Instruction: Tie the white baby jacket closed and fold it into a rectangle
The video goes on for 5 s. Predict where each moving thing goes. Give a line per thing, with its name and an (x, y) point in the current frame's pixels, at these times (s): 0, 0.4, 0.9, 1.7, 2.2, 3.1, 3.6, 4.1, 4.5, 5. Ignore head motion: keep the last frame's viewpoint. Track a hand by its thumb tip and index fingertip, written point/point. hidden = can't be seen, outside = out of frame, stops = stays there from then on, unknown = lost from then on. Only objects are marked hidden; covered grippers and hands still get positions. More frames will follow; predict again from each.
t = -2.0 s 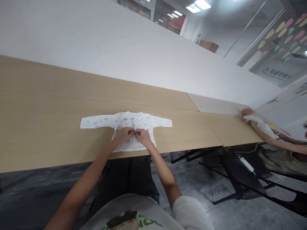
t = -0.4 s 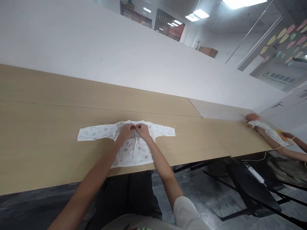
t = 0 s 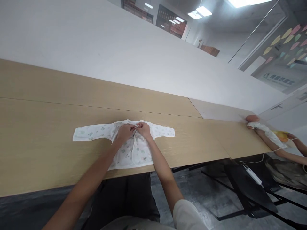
left hand: (134, 128)/(136, 128) (133, 127)/(136, 128) (134, 127)/(136, 127) (133, 127)/(135, 128) (131, 128)/(133, 128) (136, 136)/(135, 137) (136, 135)/(136, 136) (135, 134)/(135, 135) stops
right hand: (137, 129)/(136, 126) (138, 129)/(135, 126) (137, 128)/(137, 127) (136, 129)/(136, 126) (138, 127)/(138, 126) (138, 135)/(137, 136) (139, 135)/(138, 135) (139, 135)/(136, 136) stops

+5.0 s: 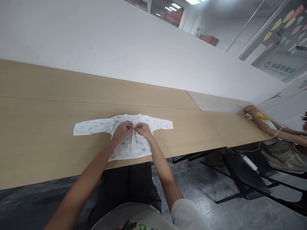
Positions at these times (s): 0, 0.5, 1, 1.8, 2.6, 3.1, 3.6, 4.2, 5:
left hand: (133, 127)/(132, 126) (132, 128)/(132, 127) (131, 131)/(132, 130) (134, 138)/(134, 138) (133, 136)/(132, 137) (133, 137)/(131, 138) (133, 137)/(132, 135) (132, 137)/(131, 135) (128, 134)/(132, 130)
right hand: (134, 129)/(135, 130) (136, 128)/(137, 130) (136, 129)/(135, 130) (138, 138)/(135, 134) (135, 137)/(134, 134) (135, 138)/(134, 139) stops

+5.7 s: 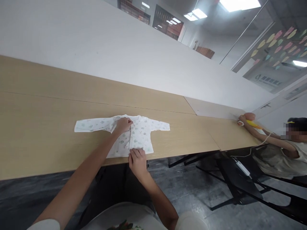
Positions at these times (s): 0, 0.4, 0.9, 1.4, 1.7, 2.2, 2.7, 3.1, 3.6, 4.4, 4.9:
white patterned baby jacket: (131, 135) (130, 136) (129, 136) (128, 118) (128, 99) (129, 131) stops
left hand: (132, 122)/(131, 124) (124, 119)/(126, 117) (116, 120)/(113, 120) (113, 101)/(105, 102) (103, 96)/(95, 95) (91, 137)/(94, 136) (79, 139)/(83, 133) (82, 136)/(82, 131) (84, 136)/(78, 129) (84, 137)/(79, 131) (92, 128)/(89, 120)
right hand: (130, 154)/(128, 150) (137, 140)/(135, 136) (148, 121)/(148, 120) (152, 105)/(156, 107) (155, 101)/(159, 105) (159, 136)/(157, 139) (169, 141)/(166, 137) (171, 137)/(170, 137) (161, 127)/(159, 121) (127, 139)/(123, 135) (123, 132)/(120, 132)

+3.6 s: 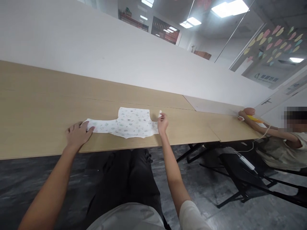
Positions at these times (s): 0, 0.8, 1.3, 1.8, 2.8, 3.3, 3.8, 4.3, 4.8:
left hand: (93, 126)/(88, 122) (93, 127)/(89, 124) (101, 118)/(97, 112) (122, 133)/(125, 127) (114, 130)/(117, 130) (118, 134)/(119, 134) (113, 114)/(115, 121) (119, 119)/(116, 113) (120, 118)/(117, 113)
right hand: (161, 119)/(159, 114) (131, 130)/(127, 127) (127, 122)/(124, 122) (135, 123)/(134, 118) (151, 129)/(146, 128) (153, 132)/(149, 131) (148, 119)/(148, 117) (149, 121)/(148, 117) (151, 122)/(149, 119)

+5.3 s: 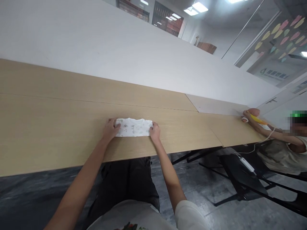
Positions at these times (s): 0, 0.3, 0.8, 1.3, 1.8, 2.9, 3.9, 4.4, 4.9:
right hand: (152, 128)/(151, 122) (153, 123)/(152, 120) (153, 124)/(153, 121) (154, 123)/(153, 120) (154, 124)/(152, 121) (153, 124)/(151, 122) (153, 125)/(151, 122) (153, 124)/(151, 123) (154, 120)/(152, 120)

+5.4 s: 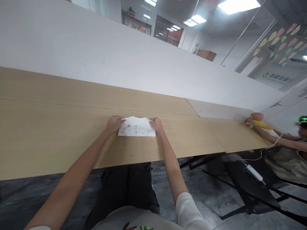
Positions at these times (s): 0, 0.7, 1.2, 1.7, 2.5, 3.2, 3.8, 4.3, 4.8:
white patterned baby jacket: (137, 127) (133, 132) (133, 141) (133, 147) (134, 139) stops
left hand: (125, 120)/(124, 120) (115, 106)/(111, 104) unknown
right hand: (151, 122)/(150, 122) (160, 110)/(162, 112) unknown

